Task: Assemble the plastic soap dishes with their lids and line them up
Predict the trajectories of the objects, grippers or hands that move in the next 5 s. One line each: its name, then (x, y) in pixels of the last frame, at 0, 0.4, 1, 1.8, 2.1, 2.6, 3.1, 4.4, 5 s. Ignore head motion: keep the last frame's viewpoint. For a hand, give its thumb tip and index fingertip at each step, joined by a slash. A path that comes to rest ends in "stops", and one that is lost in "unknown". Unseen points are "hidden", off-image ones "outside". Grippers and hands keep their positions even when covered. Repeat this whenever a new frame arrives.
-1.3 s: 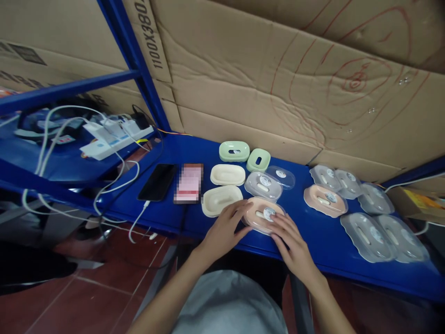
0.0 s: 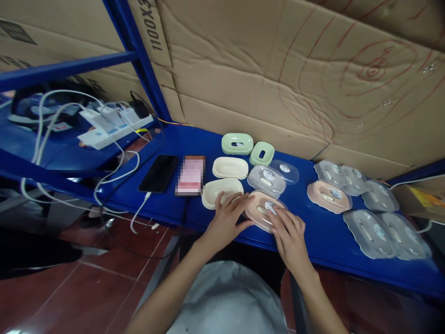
pink soap dish insert: (264, 212) (263, 212) (268, 215) (307, 165) (299, 165) (302, 167) stops
clear soap dish lid: (266, 210) (266, 210) (270, 213) (309, 163) (300, 164) stops
cream soap dish base: (220, 192) (220, 192) (220, 192) (232, 198) (233, 197) (237, 206) (255, 206) (256, 211) (260, 215)
green soap dish insert: (261, 154) (261, 154) (261, 154) (261, 154) (261, 154) (261, 154) (261, 154) (261, 154) (280, 180)
gray soap dish: (266, 181) (266, 181) (266, 181) (266, 181) (266, 181) (262, 178) (248, 178) stops
left hand: (252, 221)/(255, 198) (252, 221)/(255, 199) (253, 223)/(255, 205) (252, 224)/(262, 217) (243, 212)/(251, 206) (237, 219)/(241, 206) (252, 221)/(258, 206) (253, 227)/(255, 219) (251, 231)/(257, 210)
right hand: (274, 229)/(268, 212) (267, 233)/(266, 216) (298, 175)/(291, 167) (308, 169)/(315, 159) (300, 170)/(305, 162) (261, 193)/(259, 174) (277, 177)/(273, 170) (272, 170)/(266, 159) (281, 198)/(277, 184)

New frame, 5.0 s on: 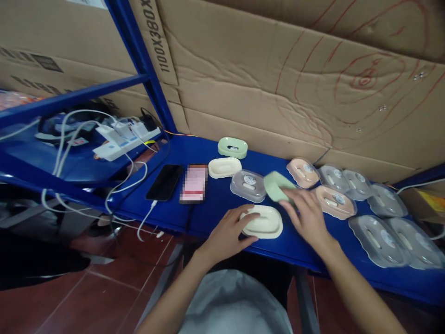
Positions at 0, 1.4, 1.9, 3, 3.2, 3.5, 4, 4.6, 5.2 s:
cream soap dish base: (262, 222) (263, 235) hidden hidden hidden hidden hidden hidden hidden
green soap dish insert: (279, 186) (262, 220) (263, 219) (300, 188) stops
clear soap dish lid: hidden (292, 199) (265, 216) (300, 184) stops
cream soap dish base: (225, 167) (225, 167) (225, 167) (227, 170) (228, 176) (259, 199) (265, 201) hidden hidden
green soap dish insert: (232, 148) (232, 148) (232, 148) (232, 148) (232, 148) (232, 148) (237, 151) (261, 195) (258, 200)
gray soap dish: (248, 186) (248, 186) (248, 186) (250, 186) (260, 180) (265, 167) (273, 166) stops
left hand: (254, 238)/(259, 217) (254, 236)/(256, 225) (256, 238)/(252, 202) (227, 187)/(232, 178) (228, 191)/(234, 184) (242, 207)/(252, 205) (234, 158)/(235, 156) (259, 205)/(261, 201) (237, 159)/(238, 151)
right hand: (282, 204)/(278, 190) (293, 212)/(298, 195) (272, 238)/(265, 221) (258, 204)/(252, 188) (269, 191)/(264, 179) (273, 183)/(267, 166) (252, 211)/(247, 201) (269, 215)/(263, 199) (271, 213)/(264, 197)

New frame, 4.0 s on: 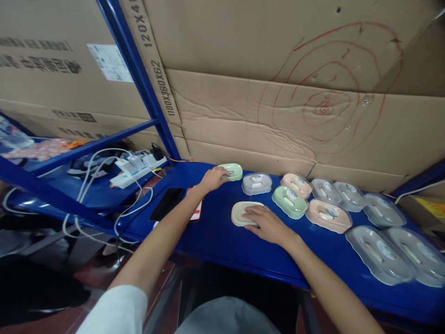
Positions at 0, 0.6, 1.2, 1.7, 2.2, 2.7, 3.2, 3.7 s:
green soap dish insert: (289, 201) (289, 201) (289, 201) (289, 201) (289, 201) (290, 198) (274, 207) (270, 213)
clear soap dish lid: (290, 198) (290, 198) (290, 198) (290, 198) (290, 198) (291, 195) (276, 204) hidden
green soap dish insert: (231, 172) (252, 210) (249, 215) (253, 214) (250, 213) (238, 191) (234, 172) (233, 178)
clear soap dish lid: hidden (230, 173) (233, 173) (254, 208) (251, 210) (238, 189) (234, 169) (234, 175)
left hand: (228, 178)/(229, 176) (251, 221)/(253, 216) (231, 178)/(232, 171) (250, 217)/(256, 209) (248, 224)/(255, 214) (233, 200)/(237, 192) (232, 174)/(233, 169) (230, 174)/(233, 170)
right hand: (246, 227)/(241, 217) (261, 230)/(254, 214) (263, 228)/(255, 212) (262, 228)/(258, 204) (263, 227)/(256, 211) (268, 215)/(263, 199) (281, 202)/(276, 194) (265, 184)/(259, 171)

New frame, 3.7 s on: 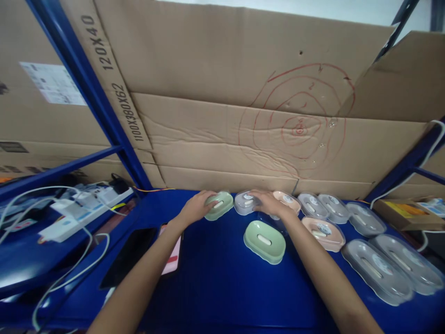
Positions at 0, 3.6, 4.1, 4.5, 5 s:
green soap dish insert: (264, 241) (243, 215) (241, 214) (241, 218) (240, 218)
green soap dish insert: (219, 205) (203, 214) stops
clear soap dish lid: (219, 201) (199, 198) stops
gray soap dish: (313, 206) (310, 205) (305, 204) stops
left hand: (215, 201)/(217, 196) (248, 252)/(251, 242) (247, 250)/(251, 241) stops
right hand: (254, 207)/(247, 193) (302, 199)/(307, 196) (302, 199)/(306, 195) (309, 191)/(306, 189) (323, 234)/(312, 223)

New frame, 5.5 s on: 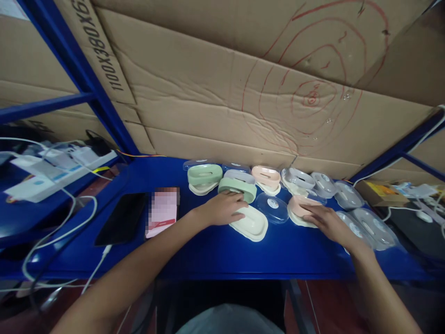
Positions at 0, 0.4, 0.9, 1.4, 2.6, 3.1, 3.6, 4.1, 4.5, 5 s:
pink soap dish insert: (305, 207) (280, 196) (283, 198) stops
gray soap dish insert: (323, 185) (323, 185) (322, 183) (297, 170) (239, 158) (274, 168) (274, 168) (274, 168) hidden hidden
cream soap dish base: hidden hidden hidden hidden (235, 168) (229, 164) stops
clear soap dish lid: hidden hidden hidden (296, 167) (323, 202) stops
gray soap dish insert: (352, 227) (352, 227) (352, 227) (352, 227) (352, 227) (352, 227) (313, 212) (266, 194) (240, 169) (243, 159)
clear soap dish lid: (353, 225) (353, 225) (353, 225) (353, 225) (353, 225) (353, 225) (311, 209) (266, 191) (270, 169) hidden
cream soap dish base: hidden hidden hidden hidden hidden hidden hidden (250, 206) (241, 190) (232, 174)
left hand: (242, 215)/(245, 209) (244, 219)/(249, 204) (242, 210)/(249, 201) (251, 198)/(250, 171) (233, 169)/(226, 154) (225, 174)/(213, 151) (232, 177)/(235, 166) (250, 210)/(250, 166) (238, 175)/(222, 152) (233, 172)/(220, 151)
right hand: (306, 217)/(298, 207) (296, 205)/(287, 193) (312, 185)/(320, 177) (299, 182)/(305, 164) (247, 165)/(241, 167) (281, 164)/(274, 157) unknown

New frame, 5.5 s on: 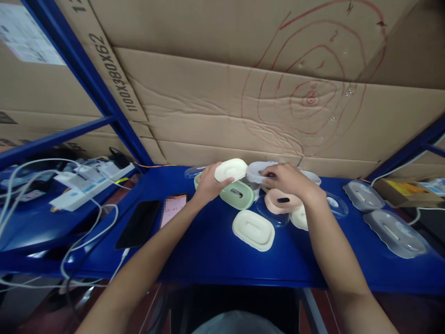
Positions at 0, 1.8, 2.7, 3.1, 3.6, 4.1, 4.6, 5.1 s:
gray soap dish insert: (261, 172) (278, 192) (278, 192) (278, 192) (278, 192) hidden hidden hidden
cream soap dish base: (230, 171) (223, 193) (216, 214) stops
gray soap dish insert: (363, 196) hidden (252, 176) (239, 173) (228, 164) (224, 159) (237, 169) (235, 170)
clear soap dish lid: (365, 193) hidden (253, 171) (253, 160) (252, 163) hidden hidden hidden
left hand: (232, 179)/(222, 164) (232, 196)/(228, 190) (241, 193)/(237, 166) (233, 181)/(230, 164) (222, 169)/(218, 162) (219, 166)/(214, 158) (228, 176)/(224, 157) (233, 179)/(227, 163)

